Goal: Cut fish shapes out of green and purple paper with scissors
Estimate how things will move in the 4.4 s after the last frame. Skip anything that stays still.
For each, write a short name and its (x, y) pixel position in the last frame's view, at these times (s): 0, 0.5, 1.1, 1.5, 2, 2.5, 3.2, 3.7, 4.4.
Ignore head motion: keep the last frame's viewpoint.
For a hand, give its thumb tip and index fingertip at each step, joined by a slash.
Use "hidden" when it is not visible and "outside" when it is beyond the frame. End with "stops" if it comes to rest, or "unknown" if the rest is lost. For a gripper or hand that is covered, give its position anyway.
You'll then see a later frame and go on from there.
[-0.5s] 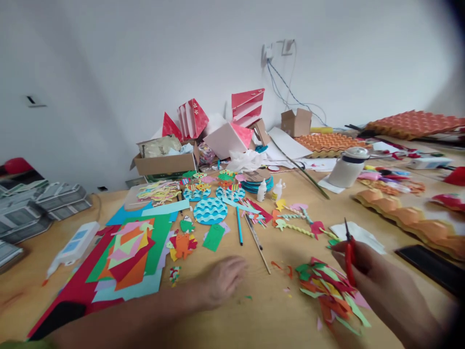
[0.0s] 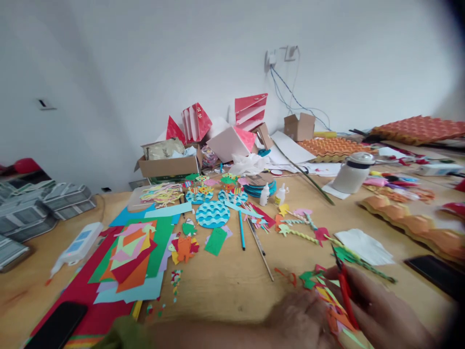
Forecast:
red-handled scissors: (344, 287) (299, 262) (251, 265) stops
left hand: (336, 340)/(334, 305) (236, 239)/(242, 236) (222, 251)/(226, 238) (222, 249)/(221, 233) (221, 246)/(220, 234) (218, 246)/(219, 240) (219, 244)/(218, 232) (215, 241)/(218, 232) (212, 243)/(219, 235)
right hand: (334, 290)/(328, 279) (285, 261)/(286, 258) (247, 263)/(243, 265) (246, 264)/(243, 268) (245, 265)/(242, 269) stops

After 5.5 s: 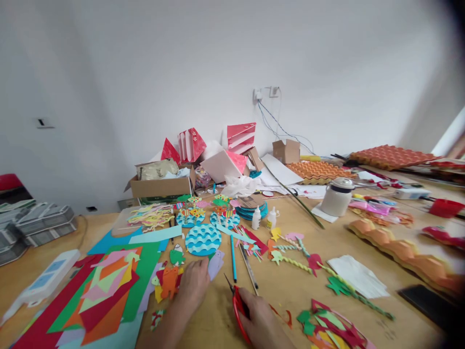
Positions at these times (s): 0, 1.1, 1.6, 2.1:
red-handled scissors: (238, 304) (257, 286) (258, 286) (264, 272)
left hand: (203, 272)/(209, 262) (228, 290)/(232, 288) (228, 293)/(222, 302) (213, 277)/(207, 285)
right hand: (237, 306)/(234, 311) (240, 291)/(243, 282) (241, 288)/(247, 283) (246, 276)/(249, 267)

